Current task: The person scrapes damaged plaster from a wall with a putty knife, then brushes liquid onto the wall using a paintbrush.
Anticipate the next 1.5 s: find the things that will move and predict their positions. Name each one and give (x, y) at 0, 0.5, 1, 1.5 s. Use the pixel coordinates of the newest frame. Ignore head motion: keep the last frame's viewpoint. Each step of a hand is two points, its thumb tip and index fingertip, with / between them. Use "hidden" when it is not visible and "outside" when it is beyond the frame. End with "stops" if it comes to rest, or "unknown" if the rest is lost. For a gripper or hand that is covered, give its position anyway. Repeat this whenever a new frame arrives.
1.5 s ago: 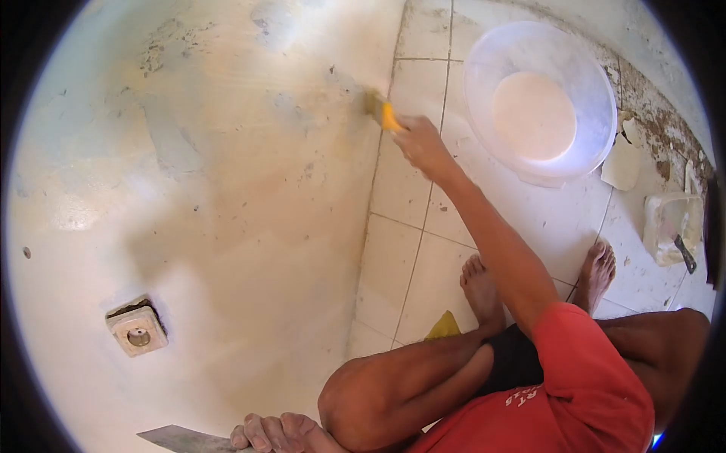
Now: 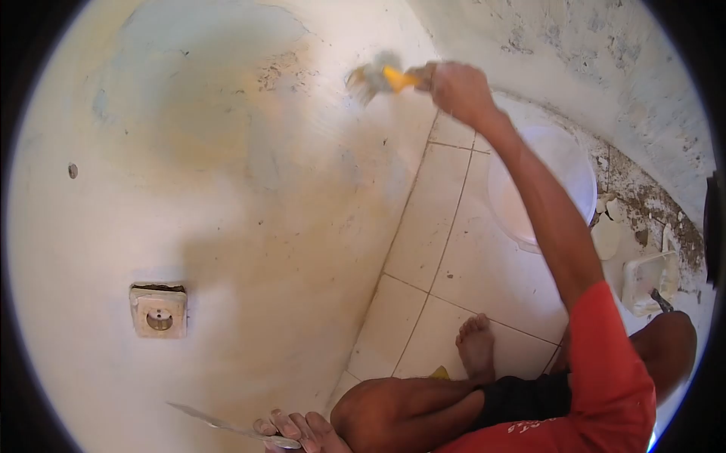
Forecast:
paintbrush with yellow handle: (391, 78) (365, 132) (443, 64) (422, 46)
metal putty knife: (230, 427) (225, 414) (228, 425) (241, 416)
left hand: (266, 449)/(269, 431) (259, 439)/(263, 420) (256, 443)/(266, 429) (262, 437)/(267, 412)
right hand: (425, 85)/(423, 80) (418, 117)/(398, 107) (449, 72)/(451, 68) (442, 54)/(437, 48)

